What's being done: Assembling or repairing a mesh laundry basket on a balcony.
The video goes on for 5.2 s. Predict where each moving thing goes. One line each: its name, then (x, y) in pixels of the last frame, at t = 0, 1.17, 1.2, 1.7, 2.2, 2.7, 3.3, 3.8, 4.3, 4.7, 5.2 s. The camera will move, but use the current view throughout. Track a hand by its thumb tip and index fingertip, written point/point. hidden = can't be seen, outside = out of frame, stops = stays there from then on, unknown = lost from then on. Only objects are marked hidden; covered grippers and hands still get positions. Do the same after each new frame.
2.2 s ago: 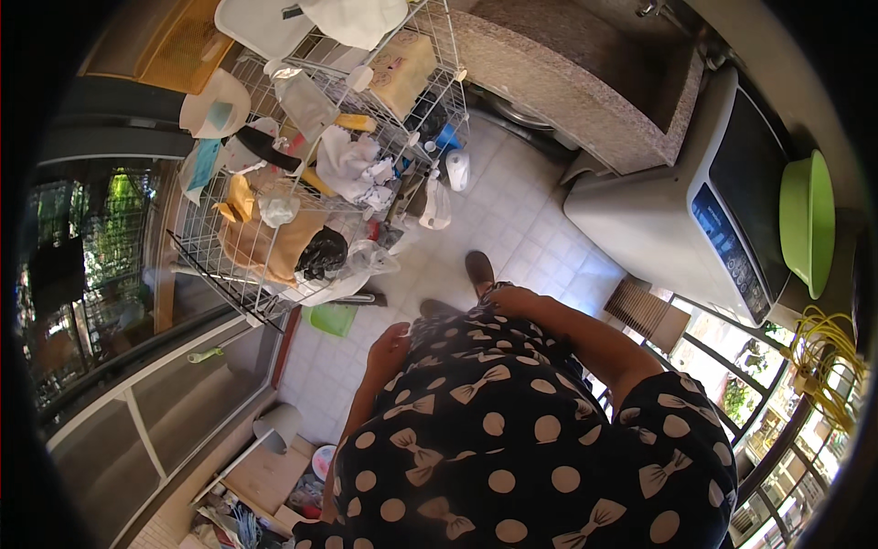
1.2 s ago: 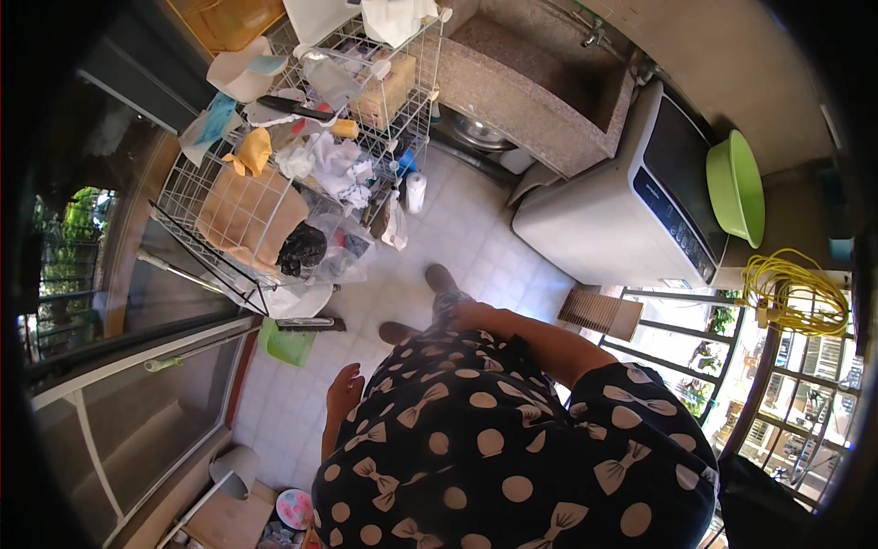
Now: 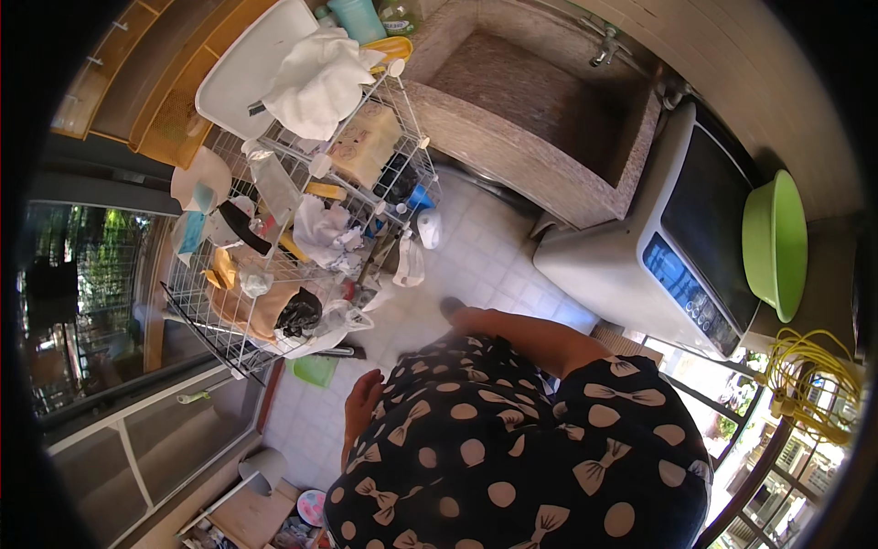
left hand: (378, 385)/(378, 373) (369, 423)/(367, 410) (367, 424)/(366, 411) (352, 439)/(350, 427) (367, 423)/(361, 415) (371, 468)/(369, 460) outside/(541, 548) (563, 545)/(561, 536) outside/(575, 547) outside outside/(581, 546)
right hand: (451, 336)/(455, 330) (419, 365)/(422, 355) (419, 367)/(422, 356) (414, 366)/(421, 356) (384, 348)/(379, 340) (379, 366)/(376, 362) (370, 439)/(368, 438) (374, 498)/(375, 491) outside outside outside

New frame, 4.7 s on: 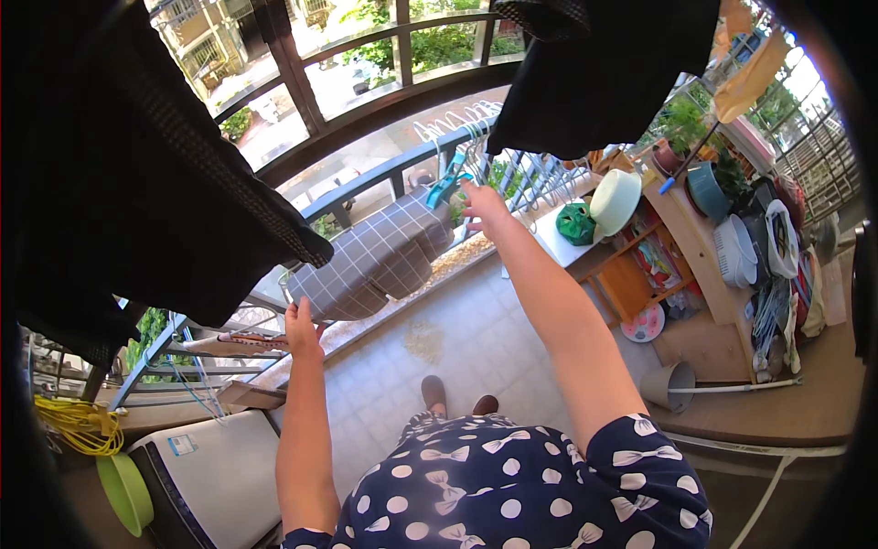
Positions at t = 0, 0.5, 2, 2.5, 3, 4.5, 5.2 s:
grey checked fabric laundry bag: (373, 258) (376, 258) (387, 287) (408, 368) (400, 370) (518, 384) (625, 513)
large teal clothes peg: (447, 180) (443, 185) (487, 174) (446, 172) (445, 187) (441, 196) (441, 196)
left hand: (303, 296)/(301, 296) (295, 286)/(295, 294) (324, 340)/(317, 332) (371, 391)/(364, 390) (370, 392)/(365, 393) (495, 424)/(497, 416) (613, 462)/(633, 453)
right hand: (460, 182)/(464, 192) (449, 164)/(456, 178) (512, 147)/(511, 158) (445, 152)/(469, 153) (454, 170)/(471, 183) (557, 382)/(556, 386) (632, 545)/(643, 548)

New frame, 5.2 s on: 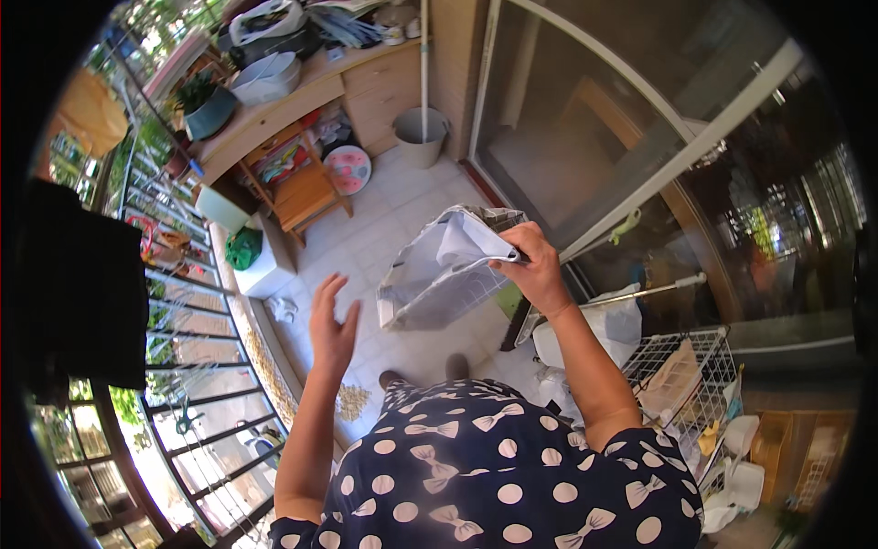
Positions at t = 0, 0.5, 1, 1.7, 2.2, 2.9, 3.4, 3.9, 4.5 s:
grey checked fabric laundry bag: (446, 268) (466, 272) (467, 254) (496, 298) (536, 295) (545, 310) (517, 314) (520, 289) (659, 326)
left hand: (354, 305)/(343, 281) (434, 226)/(431, 219) (420, 156)/(422, 150) (504, 233)/(520, 224) (463, 285)/(504, 272) (483, 249)/(511, 232) (522, 218)/(545, 207) (527, 179)/(542, 175) (660, 202)/(660, 198)
right hand: (493, 260)/(503, 242) (575, 278)/(591, 249) (470, 342)/(480, 320) (523, 232)/(530, 212) (593, 214)/(579, 198) (581, 234)/(595, 220) (438, 303)/(441, 286) (460, 360)/(470, 335) (620, 403)/(658, 388)

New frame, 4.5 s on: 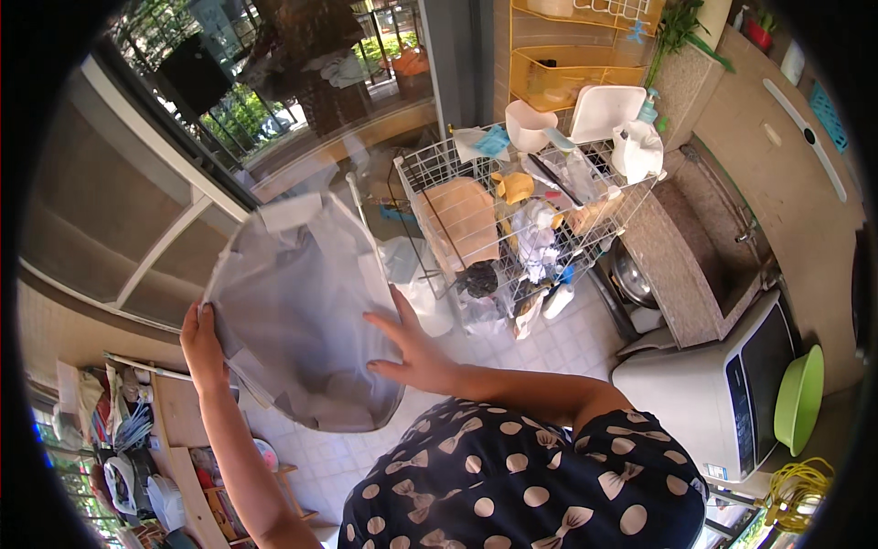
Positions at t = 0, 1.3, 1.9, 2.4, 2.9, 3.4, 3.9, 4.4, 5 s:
grey checked fabric laundry bag: (306, 316) (292, 313) (298, 301) (297, 294) (330, 265) (362, 286) (360, 287) (363, 287) (368, 287)
black rectangular wire frame with hooks: (423, 231) (445, 238) (408, 203) (440, 178) (415, 233) (390, 319) (393, 318) (401, 316) (403, 317)
left hand: (206, 309)/(211, 296) (221, 270)/(230, 267) (232, 254)/(241, 254) (233, 244)/(242, 245) (273, 197)/(280, 201) (310, 209)/(321, 209) (329, 240)/(326, 253) (346, 260)/(346, 258) (347, 267)/(337, 270)
right hand: (376, 367)/(367, 321) (465, 258)/(463, 260) (438, 209)/(435, 205) (490, 203)/(479, 194) (541, 208)/(523, 211) (460, 213)/(449, 224) (445, 206)/(437, 207) (445, 199)/(438, 199) (443, 206)/(447, 200)

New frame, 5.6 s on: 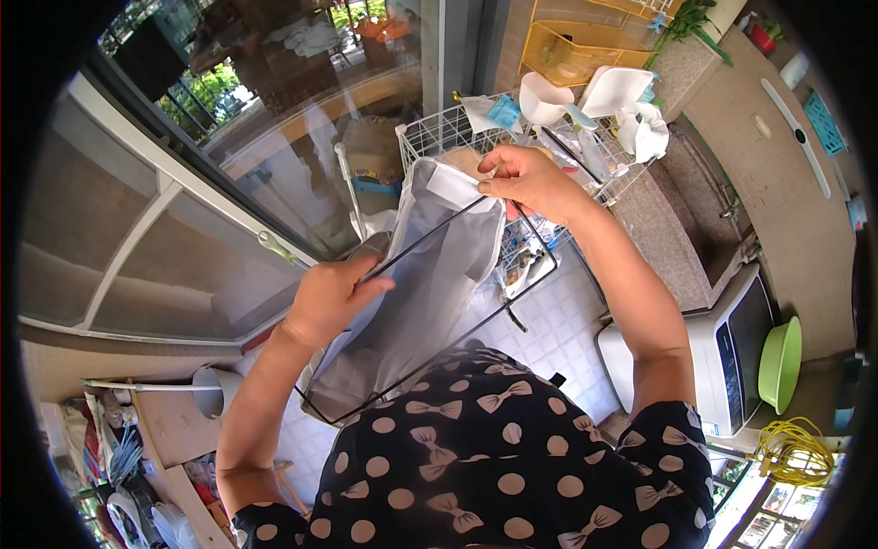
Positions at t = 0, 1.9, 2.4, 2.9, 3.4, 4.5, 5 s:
grey checked fabric laundry bag: (412, 288) (445, 217) (500, 175) (494, 173) (484, 174) (475, 175) (477, 178)
black rectangular wire frame with hooks: (425, 305) (518, 180) (518, 203) (533, 192) (510, 192) (520, 168) (510, 161)
left hand: (383, 277)/(376, 265) (420, 166)/(411, 167) (445, 141)/(446, 132) (420, 150)/(427, 147) (432, 148)/(432, 138) (425, 90)/(427, 53) (418, 81)/(427, 63)
right hand: (481, 189)/(482, 176) (552, 108)/(541, 82) (542, 107)/(515, 90) (536, 112)/(515, 100) (506, 119)/(494, 96) (525, 108)/(509, 101) (514, 104)/(499, 97)

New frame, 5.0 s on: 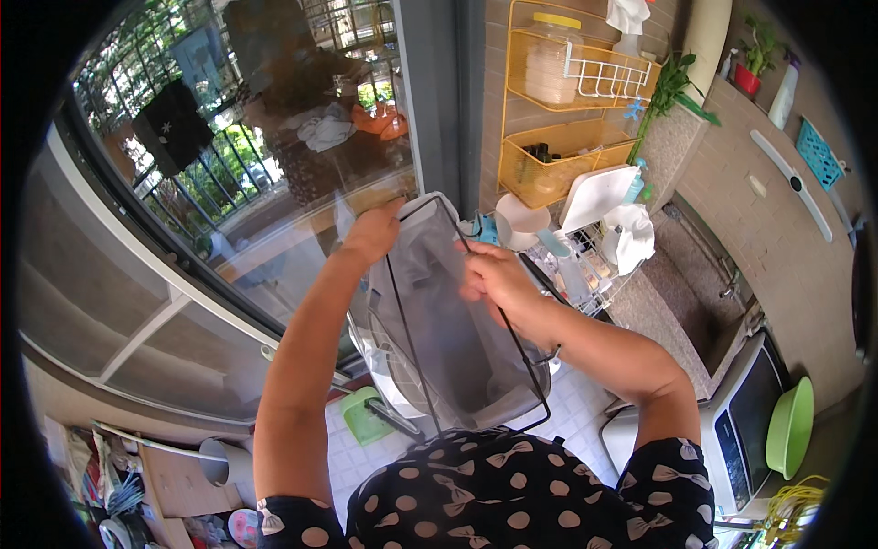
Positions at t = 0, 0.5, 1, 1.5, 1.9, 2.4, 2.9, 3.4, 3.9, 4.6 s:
grey checked fabric laundry bag: (450, 318) (450, 314) (447, 314) (446, 315) (447, 317) (432, 323) (449, 334) (452, 337) (451, 336) (449, 328)
black rectangular wire frame with hooks: (466, 318) (479, 318) (480, 320) (482, 320) (482, 322) (482, 274) (457, 271) (465, 274) (463, 273) (486, 252)
left hand: (389, 222)/(400, 199) (383, 234)/(408, 193) (394, 227)/(405, 196) (394, 210)/(395, 207) (392, 208)/(392, 204) (384, 214)/(381, 215) (392, 228)/(391, 228) (387, 223)/(388, 224) (405, 219)/(404, 211) (395, 211)/(397, 215)
right hand: (469, 260)/(458, 248) (488, 262)/(472, 250) (493, 268)/(477, 254) (495, 270)/(479, 258) (492, 270)/(477, 258) (468, 202)/(458, 186) (401, 241)/(407, 246) (406, 251)/(411, 252) (406, 249)/(410, 252) (439, 201)/(444, 222)

